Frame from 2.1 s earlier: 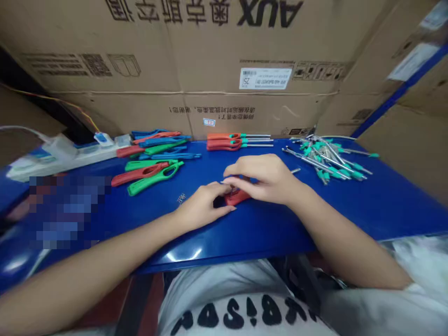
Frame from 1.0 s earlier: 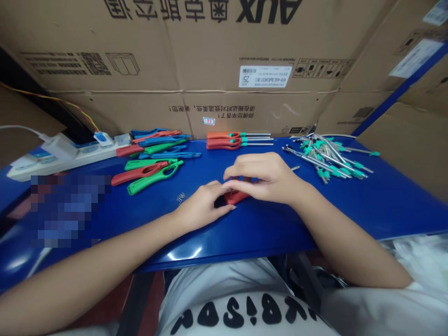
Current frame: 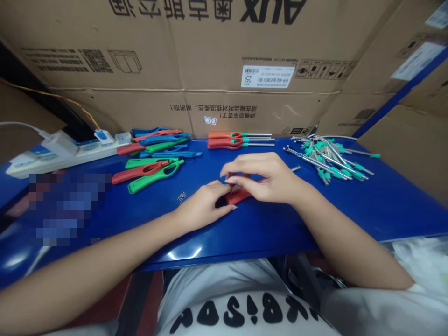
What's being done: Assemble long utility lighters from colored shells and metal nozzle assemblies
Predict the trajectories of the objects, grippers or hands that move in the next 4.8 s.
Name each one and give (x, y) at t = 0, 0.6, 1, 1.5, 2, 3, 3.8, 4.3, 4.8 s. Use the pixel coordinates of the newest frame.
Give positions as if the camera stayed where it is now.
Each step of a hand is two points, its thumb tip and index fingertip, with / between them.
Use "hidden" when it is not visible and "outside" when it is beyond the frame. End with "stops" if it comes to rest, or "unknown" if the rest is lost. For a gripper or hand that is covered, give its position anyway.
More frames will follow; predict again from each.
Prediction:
red utility lighter: (242, 194) (242, 194) (241, 194) (241, 196) (242, 194) (240, 180) (238, 153) stops
small red-handled screwdriver: (232, 188) (231, 189) (229, 187) (231, 189) (255, 164) (280, 138) (294, 161) (289, 160) (290, 160)
left hand: (234, 206)/(235, 200) (234, 206)/(237, 198) (234, 205)/(236, 199) (235, 205)/(236, 198) (234, 206)/(240, 192) (213, 193)/(223, 179) (214, 159)/(218, 153) stops
right hand: (231, 179)/(223, 180) (231, 178)/(228, 183) (235, 178)/(214, 175) (229, 180)/(220, 177) (228, 177)/(230, 179) (281, 135)/(275, 137) (291, 168)/(294, 173) (287, 166)/(295, 174) (287, 165)/(294, 172)

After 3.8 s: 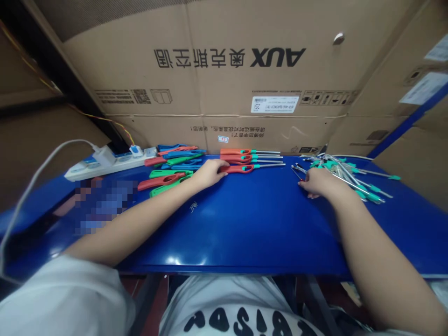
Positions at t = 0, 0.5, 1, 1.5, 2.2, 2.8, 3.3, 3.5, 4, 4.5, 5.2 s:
blue lighter shell half: hidden hidden hidden hidden hidden hidden hidden hidden hidden (197, 156) (209, 161)
blue lighter shell half: hidden hidden hidden hidden hidden hidden hidden hidden hidden (196, 159) (207, 166)
left hand: (225, 173)/(229, 168) (225, 173)/(227, 167) (224, 171)/(227, 168) (223, 171)/(226, 168) (185, 157)/(182, 152) (180, 156)/(182, 146) unknown
right hand: (300, 186)/(303, 191) (296, 183)/(304, 192) (295, 183)/(303, 190) (294, 184)/(301, 189) (298, 184)/(304, 190) (247, 183)/(245, 167) (241, 186)/(238, 170) (242, 186)/(238, 170) (242, 185)/(238, 170) (242, 185)/(240, 170) (244, 186)/(240, 163)

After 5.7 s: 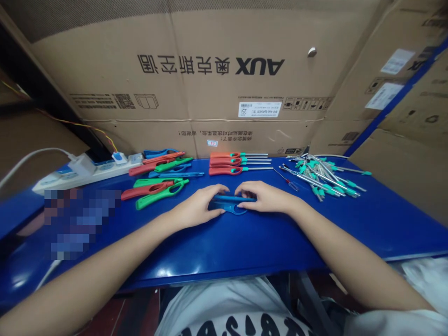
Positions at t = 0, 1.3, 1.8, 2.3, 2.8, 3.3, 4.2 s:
metal nozzle assembly with wires: hidden hidden hidden hidden hidden (312, 179) (297, 165)
left hand: (225, 211)/(230, 195) (227, 207)/(222, 204) (227, 216)/(226, 208) (228, 217)/(224, 204) (223, 217)/(221, 205) (222, 216)/(220, 204) (215, 214)/(216, 206)
right hand: (240, 207)/(237, 200) (243, 200)/(241, 197) (310, 178)/(309, 177) (307, 183)/(307, 181) (303, 172)/(301, 168) (303, 181)/(306, 179) (287, 166)/(288, 166)

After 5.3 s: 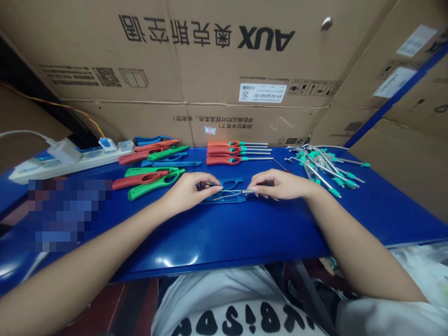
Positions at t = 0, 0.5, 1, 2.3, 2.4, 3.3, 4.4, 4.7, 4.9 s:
left hand: (222, 189)/(220, 189) (222, 184)/(220, 184) (222, 189)/(221, 185) (218, 196)/(220, 196) stops
right hand: (250, 192)/(251, 197) (251, 196)/(253, 195) (251, 200)/(254, 201) (250, 201)/(252, 197) (250, 198)/(252, 199) (251, 197)/(257, 203) (249, 200)/(251, 198) (240, 204)/(236, 200) (238, 205)/(239, 202)

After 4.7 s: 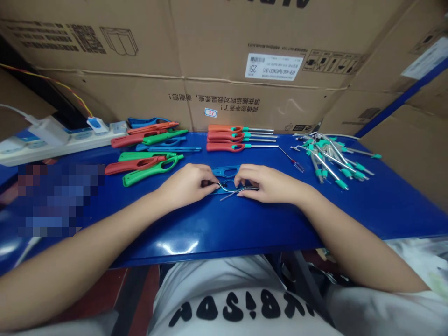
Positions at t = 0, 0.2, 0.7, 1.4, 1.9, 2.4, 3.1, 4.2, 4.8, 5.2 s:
blue lighter shell half: (223, 188) (223, 188) (223, 188) (223, 188) (224, 188) (226, 191) (229, 191) (229, 191) stops
left hand: (218, 186)/(220, 186) (217, 186)/(221, 186) (218, 184)/(220, 187) (221, 185)/(222, 188) (220, 197)/(226, 187) (223, 197)/(228, 189) (225, 197)/(227, 192) (226, 197)/(219, 197) (218, 196)/(231, 193) (222, 195)/(231, 193)
right hand: (241, 194)/(237, 189) (240, 194)/(240, 192) (245, 190)/(245, 188) (252, 194)/(248, 192) (236, 187)/(244, 189) (235, 185)/(235, 188) (239, 187)/(237, 190) (237, 185)/(236, 189) (244, 198)/(247, 199) (245, 191)/(243, 191)

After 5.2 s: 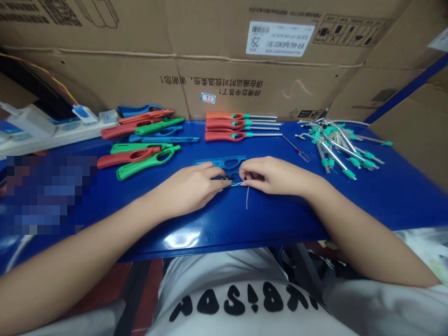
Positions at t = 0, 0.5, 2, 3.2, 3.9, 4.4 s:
right hand: (246, 183)/(245, 184) (247, 185)/(244, 187) (246, 191)/(238, 185) (248, 186)/(243, 188) (237, 185)/(241, 186) (233, 185)/(238, 185)

